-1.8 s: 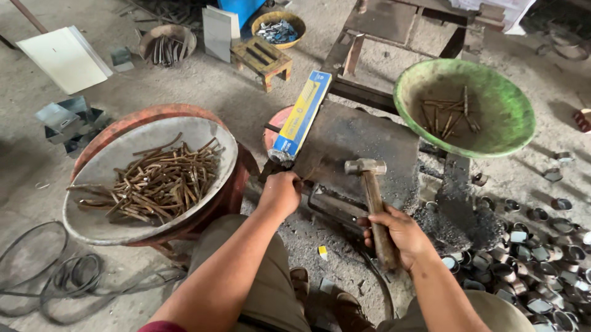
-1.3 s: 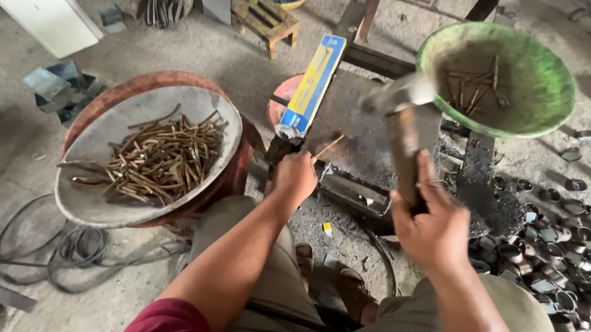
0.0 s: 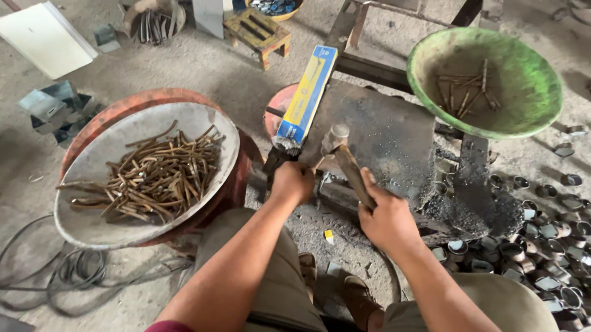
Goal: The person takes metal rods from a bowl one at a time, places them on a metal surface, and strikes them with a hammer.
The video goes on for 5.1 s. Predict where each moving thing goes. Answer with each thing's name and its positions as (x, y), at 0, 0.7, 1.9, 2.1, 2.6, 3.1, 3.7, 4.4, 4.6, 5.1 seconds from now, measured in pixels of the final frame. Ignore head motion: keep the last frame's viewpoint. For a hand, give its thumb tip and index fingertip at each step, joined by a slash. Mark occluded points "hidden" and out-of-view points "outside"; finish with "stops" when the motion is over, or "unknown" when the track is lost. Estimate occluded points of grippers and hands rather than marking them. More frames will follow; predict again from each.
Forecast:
wooden-handled hammer: (349, 166) (359, 154) (369, 189) (379, 188) (377, 180) (373, 180) (380, 182) (389, 148) (451, 133) (438, 125)
rusty metal rod: (318, 165) (322, 154) hidden hidden hidden hidden hidden hidden hidden hidden
rusty metal rod: hidden hidden hidden hidden hidden hidden (270, 134) (318, 155) (318, 154) (323, 152)
left hand: (311, 167)/(308, 171) (308, 168)/(306, 168) (403, 122)/(394, 112) (420, 138)/(412, 125) (159, 160)/(161, 145) (152, 153)/(156, 149) (245, 116)/(248, 116) (308, 165)/(307, 165) (310, 165)/(308, 166) (315, 164)/(312, 164)
right hand: (365, 203)/(372, 163) (370, 196)/(378, 161) (365, 217)/(377, 193) (374, 214)/(391, 183) (372, 211)/(394, 173) (368, 212)/(389, 178) (375, 204)/(378, 186) (390, 196)/(411, 156) (403, 186)/(444, 147) (406, 180)/(426, 151)

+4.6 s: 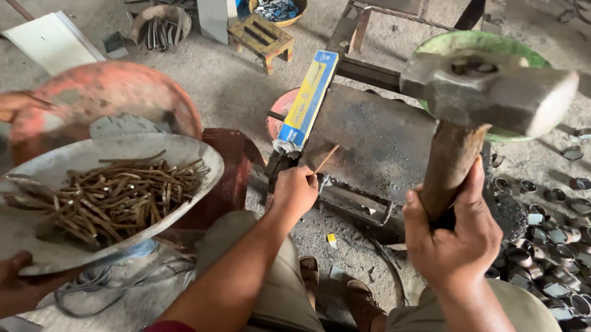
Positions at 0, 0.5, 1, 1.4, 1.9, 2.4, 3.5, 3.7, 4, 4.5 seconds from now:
wooden-handled hammer: (459, 143) (446, 134) (400, 142) (356, 171) (386, 160) (407, 159) (395, 189) (395, 188) (407, 145) (378, 181)
rusty metal rod: (323, 162) (328, 161) (328, 160) (324, 167) (327, 160) (328, 158) (345, 158) (328, 161) (322, 166) (310, 155)
left hand: (315, 174)/(313, 174) (320, 172)/(317, 173) (318, 170)/(316, 172) (318, 173)/(317, 173) (316, 170)/(313, 175) (318, 169)/(313, 174) (337, 158)/(333, 156) (316, 162)/(318, 161) (311, 172)/(308, 170) (310, 165)/(307, 163)
right hand: (409, 198)/(452, 158) (412, 191)/(433, 161) (398, 198)/(424, 156) (375, 210)/(381, 173) (381, 203)/(391, 175) (387, 197)/(406, 167) (392, 219)/(394, 189) (390, 216)/(396, 185) (403, 201)/(432, 159) (381, 220)/(393, 178)

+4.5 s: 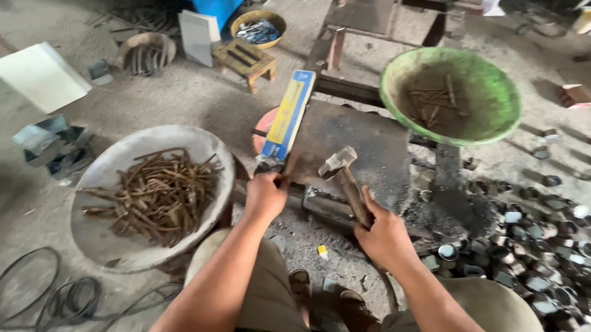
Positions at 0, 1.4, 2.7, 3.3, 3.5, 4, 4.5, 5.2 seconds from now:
wooden-handled hammer: (351, 187) (368, 195) (360, 179) (363, 167) (320, 171) (317, 179) (337, 179) (328, 163)
left hand: (288, 178)/(285, 177) (165, 177)/(166, 176) (293, 182)/(291, 186) stops
right hand: (357, 224)/(364, 184) (363, 221)/(382, 191) (361, 217)/(372, 184) (355, 201)/(376, 168) (340, 206)/(342, 169) (342, 208)/(341, 176) (345, 206)/(358, 178) (339, 203)/(345, 165)

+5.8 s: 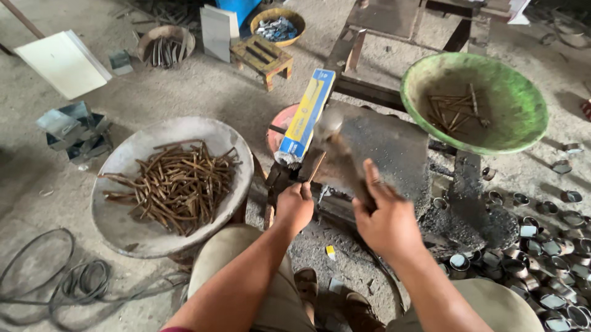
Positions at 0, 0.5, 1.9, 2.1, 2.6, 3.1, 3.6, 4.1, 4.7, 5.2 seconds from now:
wooden-handled hammer: (345, 157) (357, 156) (338, 180) (339, 185) (376, 210) (371, 201) (375, 199) (372, 197) (372, 198) (458, 135)
rusty metal rod: (316, 170) (316, 169) (314, 178) (310, 181) hidden hidden hidden hidden hidden hidden
rusty metal rod: hidden hidden hidden hidden hidden hidden hidden (210, 161) (311, 171) (319, 173)
left hand: (307, 185)/(306, 194) (308, 183)/(306, 193) (308, 183)/(311, 192) (306, 182)/(308, 192) (415, 122)/(411, 125) (192, 169)/(201, 152) (189, 173)/(195, 172) (202, 161)/(201, 164) (303, 185)/(299, 188) (308, 190)/(304, 195)
right hand: (357, 204)/(366, 165) (361, 202)/(371, 165) (352, 219)/(355, 187) (356, 222)/(357, 187) (370, 233)/(378, 209) (372, 239)/(394, 201) (372, 236)/(393, 205) (370, 232)/(391, 199) (370, 214)/(366, 201) (423, 200)/(461, 166)

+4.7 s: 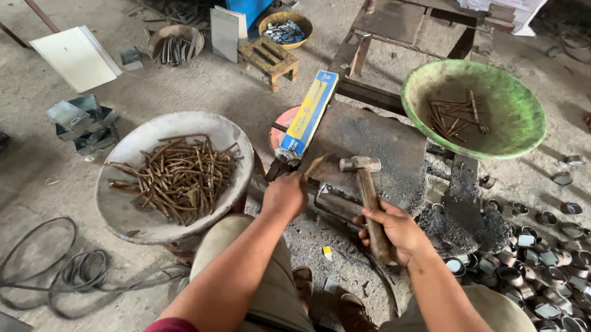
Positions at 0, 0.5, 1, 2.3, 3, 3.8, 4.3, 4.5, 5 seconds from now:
wooden-handled hammer: (369, 196) (450, 132) (389, 147) (498, 160) (367, 159) (368, 162) (378, 185) (383, 199) (381, 205)
rusty metal rod: (311, 168) (319, 170) (317, 172) (318, 169) (318, 169) (320, 174) (315, 172) (341, 157) hidden
left hand: (302, 181)/(299, 183) (308, 186)/(303, 191) (307, 189)/(303, 193) (303, 193)/(301, 195) (308, 187)/(302, 193) (309, 192)/(303, 198) (309, 185)/(310, 194) (337, 161)/(337, 178) (316, 133)/(311, 133)
right hand: (367, 212)/(364, 199) (415, 194)/(453, 162) (379, 200)/(393, 176) (418, 190)/(437, 178) (374, 203)/(390, 185) (368, 212)/(383, 178) (376, 225)/(391, 193) (375, 229)/(394, 200) (374, 242)/(394, 209)

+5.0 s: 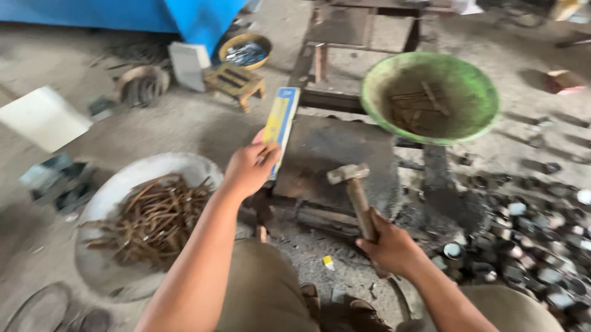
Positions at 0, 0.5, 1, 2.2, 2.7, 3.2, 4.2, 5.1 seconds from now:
wooden-handled hammer: (360, 205) (369, 203) (366, 201) (349, 166) (322, 184) (329, 185) (314, 190) (364, 192)
rusty metal rod: hidden hidden (216, 198) (301, 183) (301, 187) (301, 184) (288, 192) (309, 170)
left hand: (280, 150)/(276, 150) (191, 221)/(191, 216) (207, 185)/(202, 174) (288, 196)/(286, 195) (289, 195)/(287, 196) (289, 195)/(288, 195) (283, 199)/(280, 202) (296, 181)/(294, 180)
right hand: (360, 243)/(374, 206) (365, 235)/(384, 202) (362, 231)/(380, 197) (348, 218)/(364, 179) (331, 227)/(337, 192) (336, 224)/(345, 190) (336, 227)/(332, 189) (362, 216)/(372, 186)

